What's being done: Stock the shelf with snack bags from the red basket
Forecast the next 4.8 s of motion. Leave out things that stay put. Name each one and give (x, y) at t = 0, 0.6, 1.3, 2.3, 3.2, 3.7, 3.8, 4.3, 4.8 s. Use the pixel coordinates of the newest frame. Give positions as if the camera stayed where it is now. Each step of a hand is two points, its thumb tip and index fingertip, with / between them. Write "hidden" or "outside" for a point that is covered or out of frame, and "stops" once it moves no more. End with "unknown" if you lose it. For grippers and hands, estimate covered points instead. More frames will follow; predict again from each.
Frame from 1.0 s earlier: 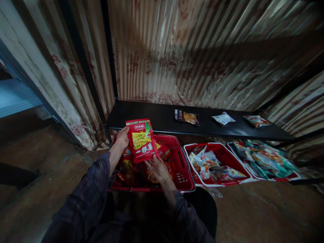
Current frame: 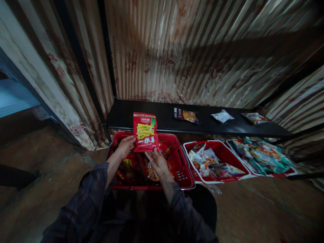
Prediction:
red snack bag with yellow sticks pictured: (145, 132) (145, 130) (147, 134) (148, 138) (148, 136) (146, 131) (146, 130) (142, 122) (140, 116)
left hand: (137, 139)/(135, 138) (136, 141)/(134, 142) (136, 143)/(135, 144) (137, 146)/(135, 147) (136, 142)/(135, 144) (135, 137)/(134, 139) (135, 135)/(134, 138) (133, 129)/(132, 131) (131, 122)/(130, 124)
right hand: (155, 147)/(154, 148) (153, 145)/(155, 146) (156, 139)/(157, 138) (163, 128)/(164, 127) (158, 130)/(160, 128) (156, 125)/(157, 126) (156, 126)/(156, 126) (151, 129)/(151, 129) (147, 126)/(147, 125)

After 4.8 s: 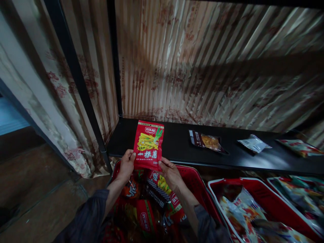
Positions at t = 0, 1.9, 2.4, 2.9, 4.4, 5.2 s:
red snack bag with yellow sticks pictured: (148, 144) (132, 120) (130, 120) stops
red snack bag with yellow sticks pictured: (165, 188) (165, 188) (165, 188) (165, 188) (165, 188) (156, 171)
right hand: (159, 161)/(158, 158) (139, 126)/(139, 124) (137, 126)/(136, 125) (137, 127)/(137, 126) (138, 128)/(138, 124) (173, 194)/(172, 186)

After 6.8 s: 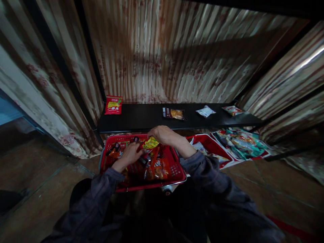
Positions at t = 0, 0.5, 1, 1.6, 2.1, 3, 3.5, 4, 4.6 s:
red snack bag with yellow sticks pictured: (150, 143) (139, 156) (138, 157) (140, 153) (139, 148) (140, 150) (140, 151) stops
left hand: (145, 150)/(142, 149) (135, 159)/(137, 162) (134, 159)/(134, 161) (134, 154)/(134, 155) (135, 146)/(135, 148) (135, 143)/(136, 146) stops
right hand: (154, 137)/(147, 139) (149, 146)/(150, 140) (145, 153)/(145, 152) (147, 149)/(147, 148) unknown

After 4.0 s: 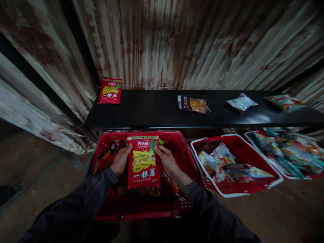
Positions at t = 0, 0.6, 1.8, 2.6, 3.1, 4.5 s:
red snack bag with yellow sticks pictured: (143, 161) (146, 160) (140, 135) (143, 132) (130, 145) (141, 135)
left hand: (134, 145)/(138, 147) (135, 147)/(139, 148) (131, 145)/(133, 141) (138, 151)/(138, 143) (122, 136)/(124, 132) (128, 146)/(131, 133)
right hand: (155, 147)/(152, 145) (156, 146)/(154, 145) (152, 150)/(151, 145) (152, 154)/(152, 141) (148, 164)/(147, 149) (158, 153)/(154, 143)

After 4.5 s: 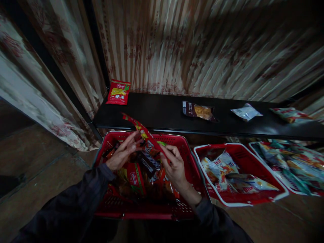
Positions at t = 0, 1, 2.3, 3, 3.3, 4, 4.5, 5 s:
red snack bag with yellow sticks pictured: (147, 136) (152, 165) (134, 139) (146, 132) (147, 132) (143, 137) (146, 137) (150, 145)
left hand: (136, 145)/(138, 134) (148, 159)/(150, 158) (120, 132)/(123, 130) (142, 154)/(143, 144) (143, 152)/(143, 144) (134, 143)/(136, 141) (138, 147)/(140, 145) (140, 151)/(142, 151)
right hand: (163, 155)/(159, 145) (167, 143)/(165, 143) (157, 153)/(155, 150) (163, 148)/(165, 145) (164, 147)/(165, 145) (161, 149)/(161, 147) (165, 146)/(163, 145) (165, 146)/(163, 146)

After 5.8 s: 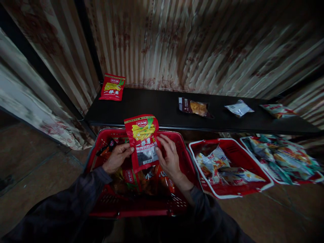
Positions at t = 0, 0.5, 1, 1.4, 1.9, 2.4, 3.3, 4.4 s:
red snack bag with yellow sticks pictured: (144, 142) (140, 146) (144, 144) (152, 133) (137, 139) (145, 149) (145, 147) (142, 113)
left hand: (137, 149)/(139, 149) (135, 149)/(135, 149) (136, 153)/(142, 149) (137, 150)/(139, 144) (130, 142)/(130, 139) (135, 146)/(139, 147) (136, 147)/(140, 148) (133, 120)/(134, 123)
right hand: (157, 149)/(157, 138) (138, 177)/(142, 148) (151, 161)/(147, 150) (164, 148)/(162, 139) (155, 150)/(150, 148) (155, 149)/(150, 148) (157, 149)/(151, 147) (150, 126)/(148, 124)

